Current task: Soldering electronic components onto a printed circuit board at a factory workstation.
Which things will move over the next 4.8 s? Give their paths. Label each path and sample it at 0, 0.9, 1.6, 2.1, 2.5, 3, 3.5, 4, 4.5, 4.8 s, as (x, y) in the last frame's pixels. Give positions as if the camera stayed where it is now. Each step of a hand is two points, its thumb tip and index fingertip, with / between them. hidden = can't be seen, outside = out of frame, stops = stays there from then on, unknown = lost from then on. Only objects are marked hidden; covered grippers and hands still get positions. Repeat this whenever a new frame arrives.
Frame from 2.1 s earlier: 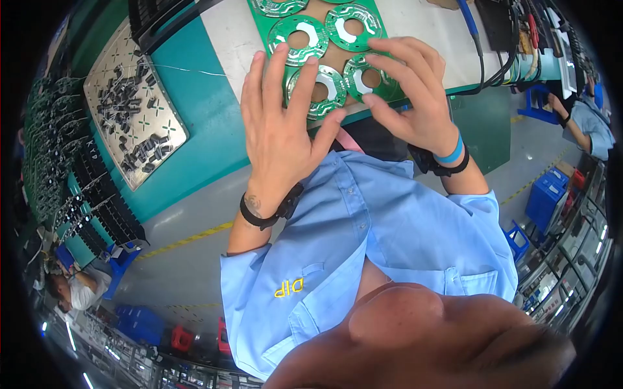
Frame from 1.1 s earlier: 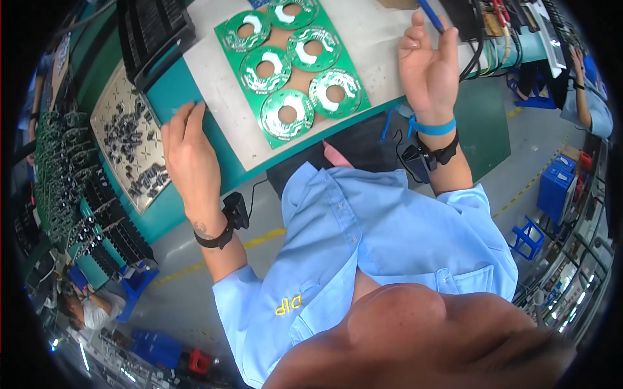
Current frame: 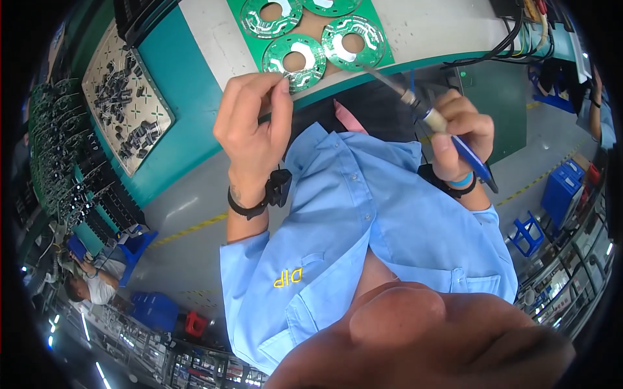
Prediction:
blue-handled soldering iron: (434, 121) (417, 127) (395, 115) (390, 110) (391, 108) (389, 109) (389, 110) (389, 106) (401, 109) (392, 105)
thin silver solder wire: (161, 89) hidden hidden (163, 64) (163, 62) (163, 53) (163, 50) (162, 49) (161, 54) (161, 44)
left hand: (287, 81)/(282, 77) (324, 157)/(321, 154) (295, 87)/(290, 86) (299, 87)/(297, 86) (303, 85)/(301, 82) (304, 83)/(301, 81) (306, 81)/(303, 81) (306, 81)/(303, 78) (301, 80)/(293, 78) (302, 81)/(298, 78)
right hand: (435, 143)/(447, 114) (421, 139)/(428, 118) (398, 131)/(401, 116) (396, 124)/(398, 109) (398, 121)/(398, 108) (394, 123)/(396, 110) (394, 126)/(396, 112) (395, 120)/(396, 107) (405, 124)/(407, 110) (398, 120)/(400, 107)

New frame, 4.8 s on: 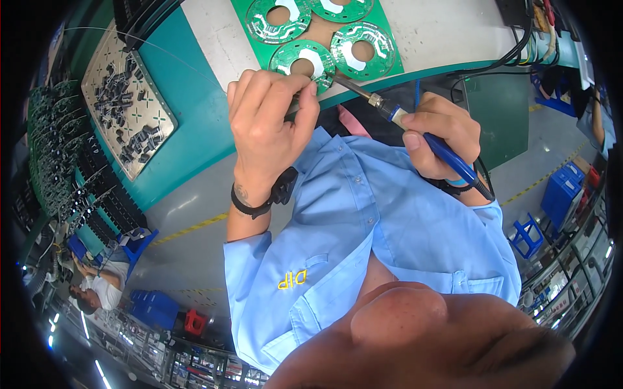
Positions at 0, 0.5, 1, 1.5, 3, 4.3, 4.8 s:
blue-handled soldering iron: (402, 119) (403, 117) (432, 119) (426, 117) (410, 121) (481, 88) (411, 119)
thin silver solder wire: (163, 50) (165, 54) (170, 58) (169, 31) hidden (176, 48) (183, 24)
left hand: (309, 88)/(305, 85) (311, 87)/(308, 85) (306, 85)/(303, 81) (299, 79)/(303, 70) (311, 81)/(315, 74) (304, 78)/(303, 66) (308, 81)/(315, 70)
right hand: (406, 130)/(409, 118) (407, 129)/(409, 115) (432, 132)/(438, 118) (430, 137)/(432, 121) (411, 136)/(410, 131) (495, 89)/(497, 72) (415, 136)/(415, 125)

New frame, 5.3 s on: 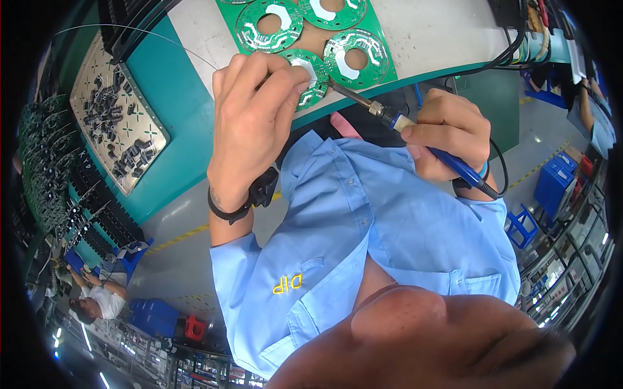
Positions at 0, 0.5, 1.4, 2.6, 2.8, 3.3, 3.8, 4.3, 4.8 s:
blue-handled soldering iron: (405, 125) (423, 118) (431, 106) (418, 96) (426, 100) (404, 110) (398, 109) (399, 114) (483, 7)
thin silver solder wire: (167, 39) (166, 47) (161, 48) (161, 50) (162, 50) (160, 32) (160, 38) (150, 54) (147, 71)
left hand: (298, 87)/(302, 78) (297, 85)/(293, 79) (296, 72)/(296, 66) (301, 72)/(298, 71) (303, 73)/(300, 72) (298, 68)/(301, 62) (299, 66)/(299, 60) (293, 64)/(292, 60) (292, 73)/(286, 65)
right hand: (406, 139)/(407, 132) (427, 138)/(429, 120) (442, 114)/(441, 97) (428, 105)/(431, 92) (436, 107)/(438, 96) (405, 124)/(410, 113) (400, 121)/(404, 114) (402, 125)/(404, 118) (485, 17)/(484, 2)

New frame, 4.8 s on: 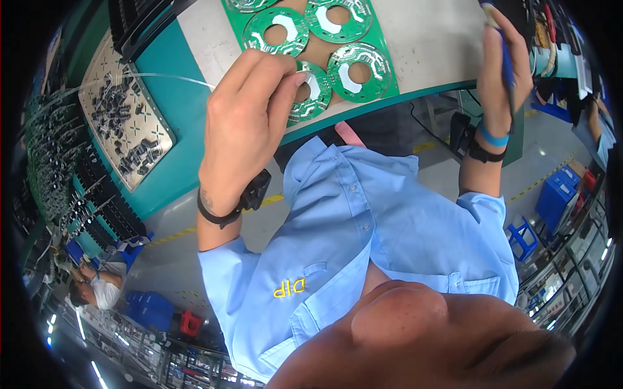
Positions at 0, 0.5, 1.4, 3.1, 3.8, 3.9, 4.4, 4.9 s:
blue-handled soldering iron: (492, 21) (446, 119) (427, 62) (458, 40) (431, 111) (423, 118) (416, 119) (411, 123)
thin silver solder wire: (156, 75) (164, 32) (168, 46) (154, 61) (157, 52) (158, 50) (164, 45) (172, 45)
left hand: (297, 83)/(291, 75) (300, 59)/(301, 53) (300, 90)/(298, 82) (300, 80)/(300, 73) (297, 69)/(301, 61) (299, 73)/(302, 62) (304, 76)/(308, 66) (308, 77)/(317, 63)
right hand: (492, 33)/(493, 17) (457, 136)/(458, 118) (444, 61)/(445, 55) (479, 38)/(469, 27) (448, 127)/(436, 105) (439, 131)/(426, 110) (428, 133)/(420, 115) (417, 138)/(415, 124)

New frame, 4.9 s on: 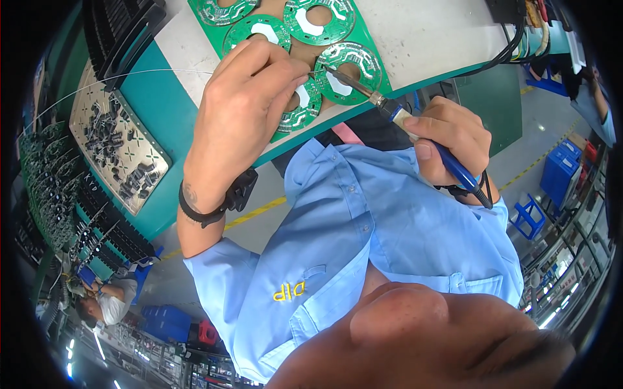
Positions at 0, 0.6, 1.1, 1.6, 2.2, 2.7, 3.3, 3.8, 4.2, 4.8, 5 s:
blue-handled soldering iron: (405, 121) (404, 125) (422, 119) (483, 20) (415, 45) (407, 78) (382, 84) (384, 85) (384, 84) (378, 97) (373, 101)
thin silver solder wire: (151, 70) (142, 81) (135, 91) (110, 108) (114, 85) (115, 70) (116, 51) (114, 38) (120, 23) stops
right hand: (413, 135)/(410, 120) (413, 141)/(409, 125) (431, 137)/(426, 117) (484, 47)/(477, 23) (429, 49)/(421, 34) (418, 96)/(417, 83) (394, 104)/(393, 89) (395, 104)/(393, 90) (395, 103)/(392, 92) (391, 114)/(383, 105) (386, 116)/(379, 110)

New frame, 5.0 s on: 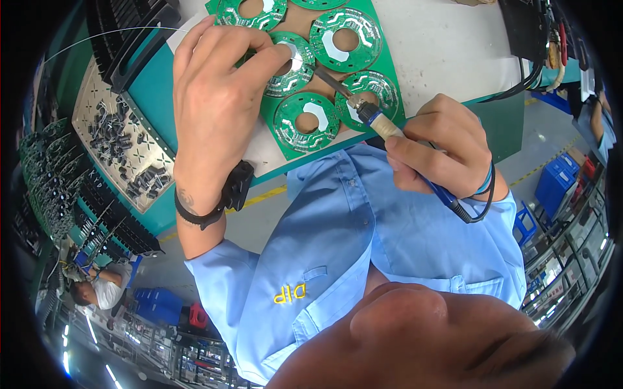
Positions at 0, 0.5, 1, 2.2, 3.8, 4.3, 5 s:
blue-handled soldering iron: (386, 128) (386, 129) (395, 135) (398, 115) (392, 119) (409, 131) (454, 126)
thin silver solder wire: (130, 30) (130, 27) (127, 55) (141, 124) (149, 122) (146, 119) (137, 119)
right hand: (395, 141)/(391, 142) (396, 138)/(390, 140) (405, 146)/(402, 146) (414, 123)/(417, 112) (403, 133)/(412, 118) (424, 144)/(430, 130) (470, 136)/(474, 116)

